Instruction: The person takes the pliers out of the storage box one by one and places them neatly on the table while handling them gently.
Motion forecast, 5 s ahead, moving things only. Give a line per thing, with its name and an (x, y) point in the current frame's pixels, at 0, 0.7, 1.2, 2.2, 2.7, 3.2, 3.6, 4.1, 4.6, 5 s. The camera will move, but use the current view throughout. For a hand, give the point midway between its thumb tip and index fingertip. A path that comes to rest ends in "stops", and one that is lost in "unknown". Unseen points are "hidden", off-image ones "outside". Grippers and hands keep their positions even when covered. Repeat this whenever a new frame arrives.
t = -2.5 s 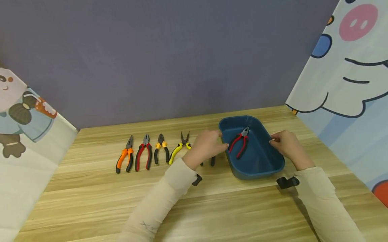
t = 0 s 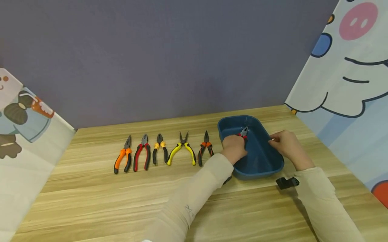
red and black combination pliers: (243, 136) (243, 137) (244, 139) (248, 142) (249, 139) (252, 137) (249, 136) (238, 134) (223, 136) (209, 138)
left hand: (245, 153) (244, 151) (246, 151) (246, 155) (247, 154) (248, 152) (246, 152) (234, 153) (220, 154) (206, 154)

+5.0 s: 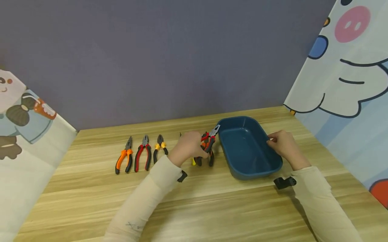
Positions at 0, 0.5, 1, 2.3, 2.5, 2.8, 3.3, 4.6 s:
red and black combination pliers: (209, 138) (195, 140) (181, 142) (143, 141) (138, 143) (131, 144) (123, 147) (110, 151)
left hand: (205, 154) (191, 156) (178, 154) (141, 157) (136, 159) (130, 160) (121, 163) (108, 165)

